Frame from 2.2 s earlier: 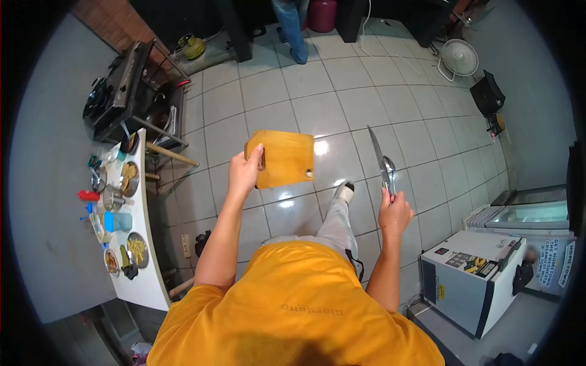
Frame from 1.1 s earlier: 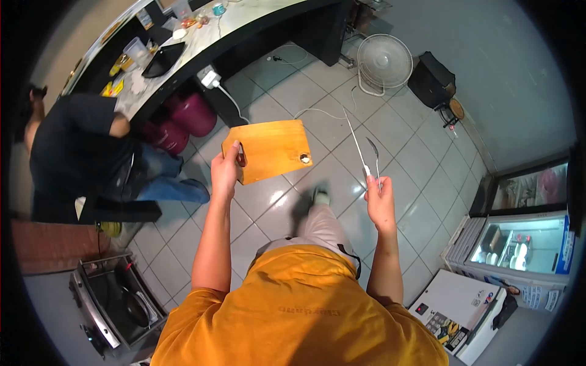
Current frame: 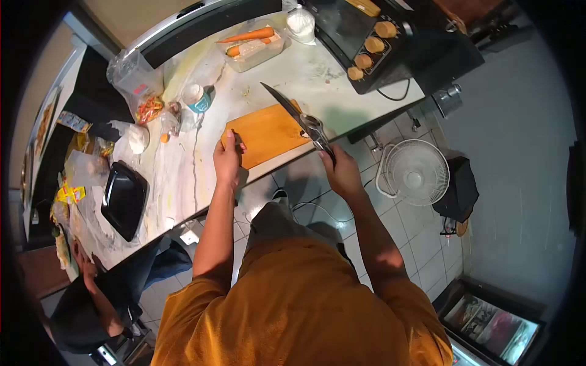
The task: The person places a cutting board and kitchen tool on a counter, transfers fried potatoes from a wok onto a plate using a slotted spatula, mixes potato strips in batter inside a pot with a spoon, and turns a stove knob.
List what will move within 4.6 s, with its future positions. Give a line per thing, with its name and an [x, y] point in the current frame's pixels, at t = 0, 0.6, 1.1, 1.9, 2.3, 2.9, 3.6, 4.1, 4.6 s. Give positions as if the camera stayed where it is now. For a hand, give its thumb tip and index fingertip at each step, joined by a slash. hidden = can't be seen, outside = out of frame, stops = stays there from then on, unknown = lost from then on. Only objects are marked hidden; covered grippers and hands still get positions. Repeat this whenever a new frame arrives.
wooden cutting board: [266, 134] [269, 122] [269, 119] [268, 120] [268, 120] [268, 120] hidden hidden hidden
kitchen knife and metal spoon: [303, 121] [288, 95] [272, 100] [270, 100] [276, 99] [276, 99] hidden hidden hidden
left hand: [230, 130]/[239, 137] [244, 119]/[229, 122] [278, 123]/[257, 108] [277, 127]/[263, 112] [282, 128]/[279, 118] [373, 295]/[375, 289] outside outside outside
right hand: [322, 152]/[330, 155] [317, 109]/[321, 104] [302, 110]/[305, 104] [293, 111]/[296, 96] [308, 116]/[315, 102] [344, 331]/[357, 333] outside outside/[141, 363] [111, 347]/[111, 350]

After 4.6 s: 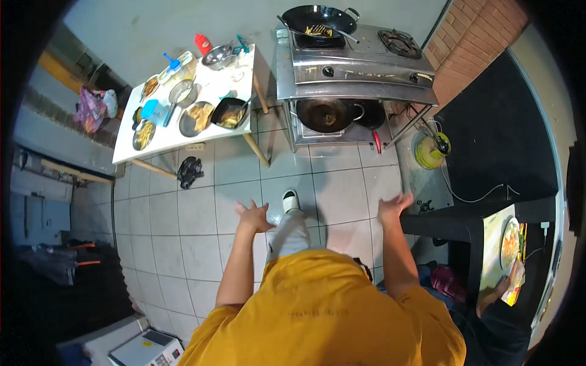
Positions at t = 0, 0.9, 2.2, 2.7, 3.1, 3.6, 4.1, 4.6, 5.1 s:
slotted metal spatula: [337, 32] [335, 6] [325, 1] outside outside outside outside [321, 6] [321, 8]
large scoop of fries: [319, 31] [319, 31] [310, 31] [304, 26] [302, 24] [301, 26] [301, 27] [301, 37] [300, 39]
left hand: [276, 210]/[270, 204] [280, 43]/[277, 47] [282, 15]/[278, 22] stops
right hand: [389, 185]/[388, 182] [347, 25]/[351, 20] [338, 2]/[342, 9] outside/[330, 1] outside outside outside [331, 1]/[336, 7] [332, 3]/[338, 8]

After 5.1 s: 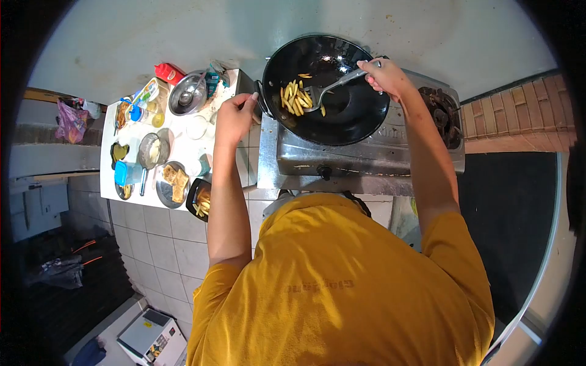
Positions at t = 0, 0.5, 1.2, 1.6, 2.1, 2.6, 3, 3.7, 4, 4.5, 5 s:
slotted metal spatula: [333, 86] [342, 70] [376, 85] [391, 97] [397, 98] [399, 100] [399, 98] hidden hidden hidden [383, 94]
large scoop of fries: [295, 98] [299, 76] [338, 74] [354, 92] [360, 92] [362, 93] [360, 91] hidden hidden hidden [348, 93]
left hand: [256, 96]/[254, 100] [246, 96]/[247, 103] [311, 175]/[302, 179] [330, 175]/[319, 180] [329, 175]/[318, 179] [329, 175]/[318, 178] [329, 175]/[318, 179] [323, 188]/[309, 188] [326, 184]/[313, 182] [330, 184]/[317, 182] [300, 191]/[286, 195]
right hand: [359, 62]/[367, 72] [389, 53]/[389, 62] [427, 88]/[427, 101] [433, 95]/[429, 101] [438, 96]/[434, 100] [438, 98]/[435, 101] [441, 96]/[436, 103] [422, 100]/[413, 107] [436, 113]/[425, 119] [439, 103]/[427, 110] [430, 86]/[423, 93]

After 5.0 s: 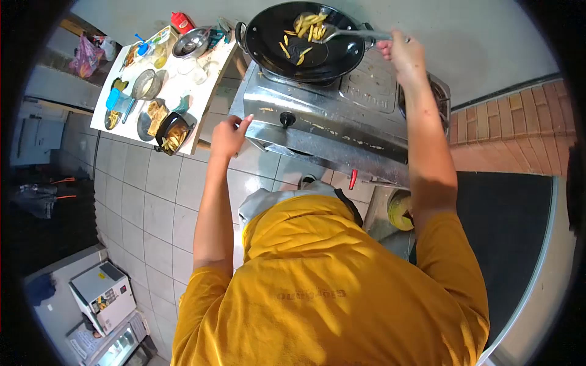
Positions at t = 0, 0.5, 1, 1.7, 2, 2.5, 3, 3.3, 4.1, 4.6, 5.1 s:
slotted metal spatula: [344, 32] [349, 22] [338, 13] [199, 14] [139, 37] [118, 61] [115, 63] [123, 56] outside [319, 36] outside
round metal plate of fries: [113, 119] [113, 119] [113, 119] [113, 119] [113, 119] [110, 112] [114, 114] [104, 127] [134, 97] [176, 75] [260, 42]
large scoop of fries: [310, 27] [310, 16] [298, 5] [178, 17] [124, 47] [115, 63] [115, 62] [119, 56] outside [291, 23] outside
left hand: [252, 119]/[241, 125] [231, 111]/[230, 120] [206, 119]/[211, 127] [127, 140]/[135, 145] [112, 136]/[119, 139] [110, 126]/[115, 129] [114, 127]/[114, 128] [103, 143]/[102, 143] [113, 122]/[111, 123] [144, 93]/[143, 92] [215, 53]/[216, 52]
right hand: [393, 26]/[388, 37] [401, 17]/[395, 28] [394, 11]/[389, 23] outside [149, 6]/[154, 14] [109, 48]/[117, 51] [103, 57]/[108, 62] [115, 46]/[122, 52] outside [372, 36]/[364, 48] outside

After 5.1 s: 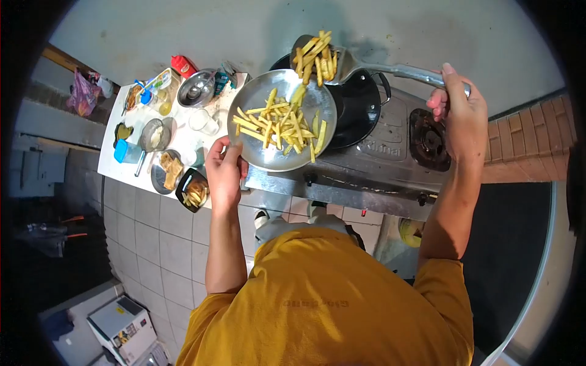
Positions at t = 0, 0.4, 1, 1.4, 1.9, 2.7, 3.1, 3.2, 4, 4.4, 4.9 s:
slotted metal spatula: [371, 67] [358, 80] [361, 60] [360, 85] [340, 102] [324, 98] [346, 72] [344, 69] [335, 87] [324, 91] [331, 97]
round metal plate of fries: [282, 121] [298, 116] [290, 108] [234, 121] [217, 133] [213, 143] [211, 149] [210, 151] [213, 155] [217, 158] [220, 158]
large scoop of fries: [315, 59] [319, 85] hidden hidden hidden hidden hidden hidden hidden hidden hidden
small scoop of fries: [305, 105] [305, 105] [305, 105] [305, 105] [306, 104] [286, 108] [305, 88] [305, 88] [305, 113] [298, 119] [302, 118]
left hand: [238, 143]/[238, 140] [256, 137]/[255, 133] [247, 130]/[247, 126] [199, 150]/[199, 147] [187, 166]/[187, 162] [185, 175]/[184, 173] [184, 182]/[183, 181] [184, 183]/[182, 183] [186, 186]/[185, 185] [190, 187]/[190, 186] [194, 186]/[193, 185]
right hand: [445, 67]/[436, 77] [410, 134]/[416, 117] [420, 120]/[424, 104] [392, 70]/[396, 82] [368, 77]/[372, 90] [355, 73]/[358, 83] [375, 57]/[377, 67] [372, 56]/[375, 64] [354, 62]/[361, 65] [344, 60]/[350, 65] [352, 66]/[359, 72]

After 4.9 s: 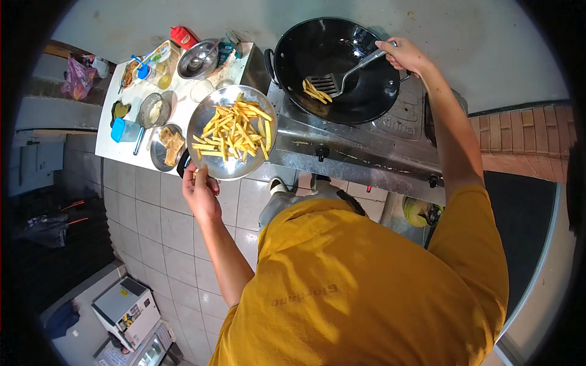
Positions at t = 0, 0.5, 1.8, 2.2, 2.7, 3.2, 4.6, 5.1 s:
slotted metal spatula: [351, 71] [351, 76] [341, 66] [359, 46] [393, 50] [395, 76] [383, 92] [375, 110]
round metal plate of fries: [232, 133] [227, 134] [225, 134] [227, 132] [241, 121] [243, 119] [239, 116] [241, 114]
small scoop of fries: [317, 91] [316, 90] [306, 77] [316, 55] [353, 43] [363, 61] [358, 55] [355, 79]
left hand: [203, 164]/[201, 163] [200, 166]/[199, 166] [196, 166]/[196, 165] [196, 164]/[195, 162] [203, 151]/[200, 149] [205, 149]/[202, 146] [202, 145]/[199, 144] [201, 143]/[201, 140]
right hand: [376, 42]/[381, 49] [380, 50]/[385, 59] [375, 43]/[382, 55] [406, 27]/[412, 41] [451, 48]/[450, 65] [446, 83]/[442, 94] [413, 135]/[404, 150] [402, 138]/[394, 154]

